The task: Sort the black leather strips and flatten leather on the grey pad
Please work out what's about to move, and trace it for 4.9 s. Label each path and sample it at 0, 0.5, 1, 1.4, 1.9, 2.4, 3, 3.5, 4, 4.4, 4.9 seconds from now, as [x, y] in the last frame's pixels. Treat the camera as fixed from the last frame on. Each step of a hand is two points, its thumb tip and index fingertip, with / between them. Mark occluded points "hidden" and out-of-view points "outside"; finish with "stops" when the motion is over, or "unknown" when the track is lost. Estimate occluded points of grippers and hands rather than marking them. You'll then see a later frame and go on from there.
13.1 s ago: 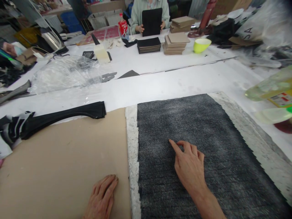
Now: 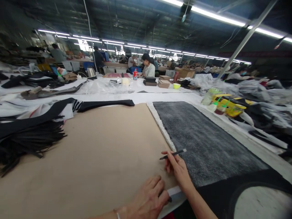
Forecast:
black pen: [173, 154] [174, 161] [175, 160] [175, 160] [180, 159] [189, 176] [181, 194] [172, 210] outside outside hidden
black pen cap: [169, 199] [167, 195] [167, 195] [167, 195] [166, 190] [156, 177] [154, 199] [150, 218] outside outside hidden
left hand: [168, 202]/[166, 197] [165, 198]/[165, 193] [164, 197]/[165, 193] [165, 197]/[165, 194] [163, 192]/[165, 194] [158, 182]/[162, 182] [157, 204]/[161, 206] outside/[156, 214] outside outside outside
right hand: [168, 153]/[163, 154] [163, 158]/[166, 164] [164, 158]/[167, 164] [165, 157]/[167, 164] [169, 156]/[171, 161] [185, 170]/[182, 174] [175, 190]/[175, 198] [166, 216]/outside outside outside outside

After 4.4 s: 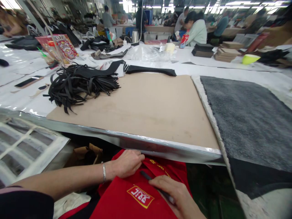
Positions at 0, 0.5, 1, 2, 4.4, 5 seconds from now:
curved black leather piece: [269, 177] [269, 177] [269, 177] outside [172, 121] [161, 119]
left hand: [142, 162]/[141, 165] [144, 161]/[145, 166] [189, 174]/[188, 177] [262, 216]/[262, 216] [132, 100]/[134, 107] [121, 108]/[122, 104]
right hand: [158, 191]/[148, 184] [143, 175]/[143, 175] [220, 186]/[205, 175] outside/[282, 193] [137, 120]/[133, 121] [130, 107]/[128, 107]

